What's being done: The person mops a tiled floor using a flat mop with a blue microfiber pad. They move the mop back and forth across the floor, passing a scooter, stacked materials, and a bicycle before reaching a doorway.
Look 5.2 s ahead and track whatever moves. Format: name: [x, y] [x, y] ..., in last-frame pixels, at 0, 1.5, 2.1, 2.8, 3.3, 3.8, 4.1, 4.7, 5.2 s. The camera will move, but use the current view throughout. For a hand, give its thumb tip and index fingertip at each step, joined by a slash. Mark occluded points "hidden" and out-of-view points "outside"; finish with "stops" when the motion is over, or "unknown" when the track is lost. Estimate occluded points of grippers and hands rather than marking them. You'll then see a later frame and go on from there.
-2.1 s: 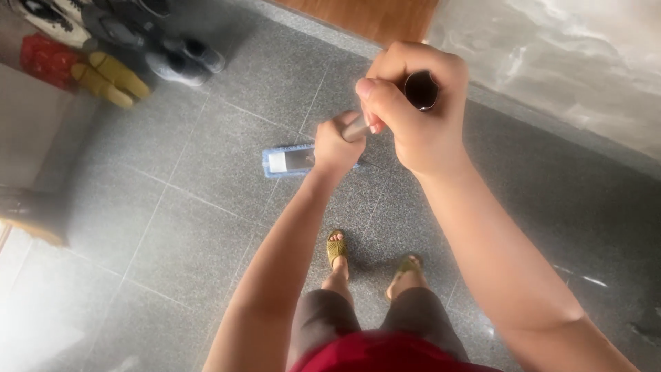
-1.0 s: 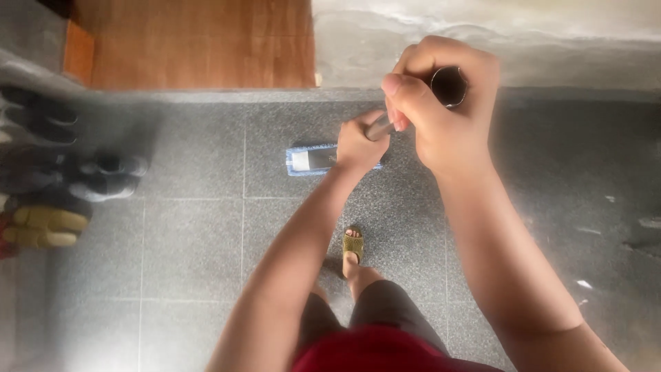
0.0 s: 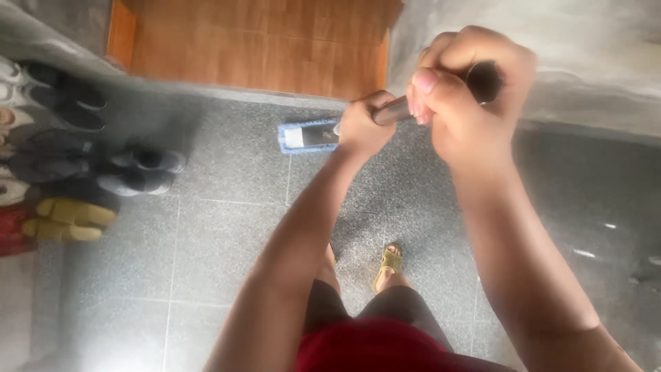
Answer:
flat mop with metal handle and blue pad: [386, 114] [406, 277] [389, 265] [367, 261] [376, 314] outside outside outside outside
left hand: [386, 117]/[393, 115] [402, 236]/[398, 246] [395, 231]/[394, 231] [384, 233]/[389, 225] [389, 285]/[395, 271] [396, 365]/[394, 358] outside outside outside
right hand: [418, 70]/[442, 97] [440, 331]/[452, 361] [411, 308]/[421, 338] [373, 308]/[375, 328] outside outside outside outside outside

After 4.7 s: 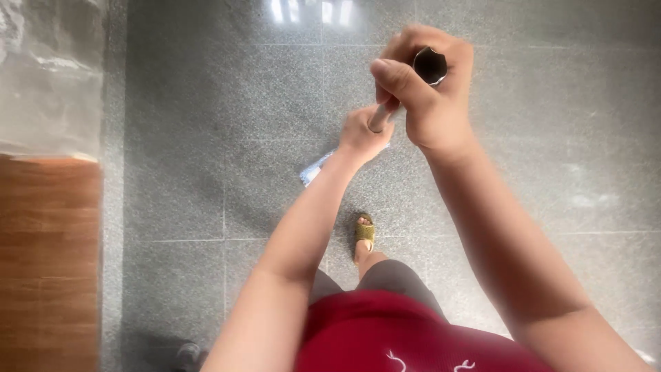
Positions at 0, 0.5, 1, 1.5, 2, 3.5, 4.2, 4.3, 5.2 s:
flat mop with metal handle and blue pad: [378, 120] [258, 131] [287, 135] [454, 153] [503, 172] [317, 312] [418, 365] outside outside
left hand: [386, 122]/[379, 130] [289, 130]/[284, 136] [322, 132]/[308, 141] [454, 155]/[428, 159] [486, 176]/[469, 175] [338, 261]/[336, 264] [419, 301]/[408, 311] [394, 308]/[382, 322] outside
right hand: [372, 63]/[386, 88] [207, 91]/[224, 117] [240, 89]/[266, 129] [501, 100]/[502, 140] [577, 130]/[571, 167] outside outside outside outside

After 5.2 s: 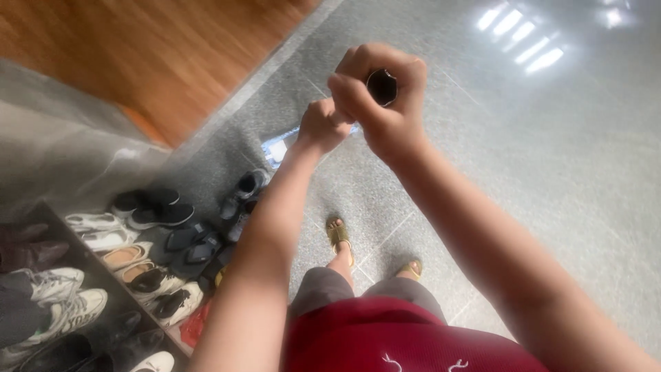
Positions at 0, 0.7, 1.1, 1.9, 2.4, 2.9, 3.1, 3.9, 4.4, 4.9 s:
flat mop with metal handle and blue pad: [337, 118] [213, 97] [210, 82] [177, 85] [158, 82] [157, 86] [173, 75] [295, 62] [309, 69] [375, 119]
left hand: [348, 116]/[342, 123] [253, 91]/[250, 94] [247, 77]/[241, 82] [211, 82]/[212, 85] [200, 82]/[197, 78] [202, 86]/[203, 80] [219, 75]/[221, 75] [331, 77]/[332, 79] [350, 85]/[346, 96] [395, 131]/[396, 130]
right hand: [335, 79]/[355, 106] [169, 72]/[193, 90] [160, 36]/[188, 60] [86, 27]/[110, 32] [39, 24]/[61, 34] [58, 42]/[79, 56] [83, 26]/[107, 46] outside/[248, 1] outside/[257, 6] [371, 51]/[386, 108]

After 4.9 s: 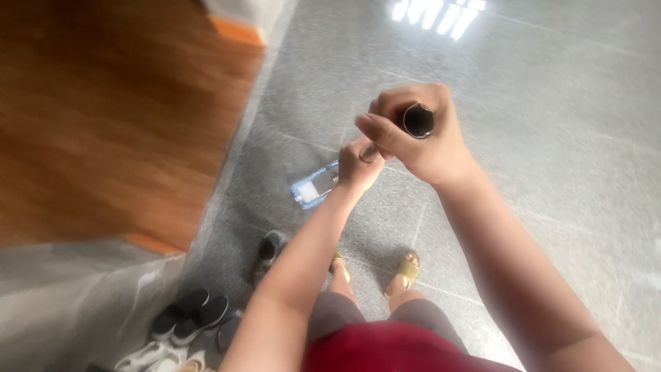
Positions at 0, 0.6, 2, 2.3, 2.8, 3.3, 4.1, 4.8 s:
flat mop with metal handle and blue pad: [368, 154] [563, 194] [337, 43] [341, 28] outside outside outside outside
left hand: [383, 150]/[383, 149] [529, 194]/[522, 198] [353, 57]/[351, 71] [354, 39]/[349, 37] [446, 10]/[442, 19] outside outside outside
right hand: [356, 118]/[390, 156] outside outside outside outside outside outside outside

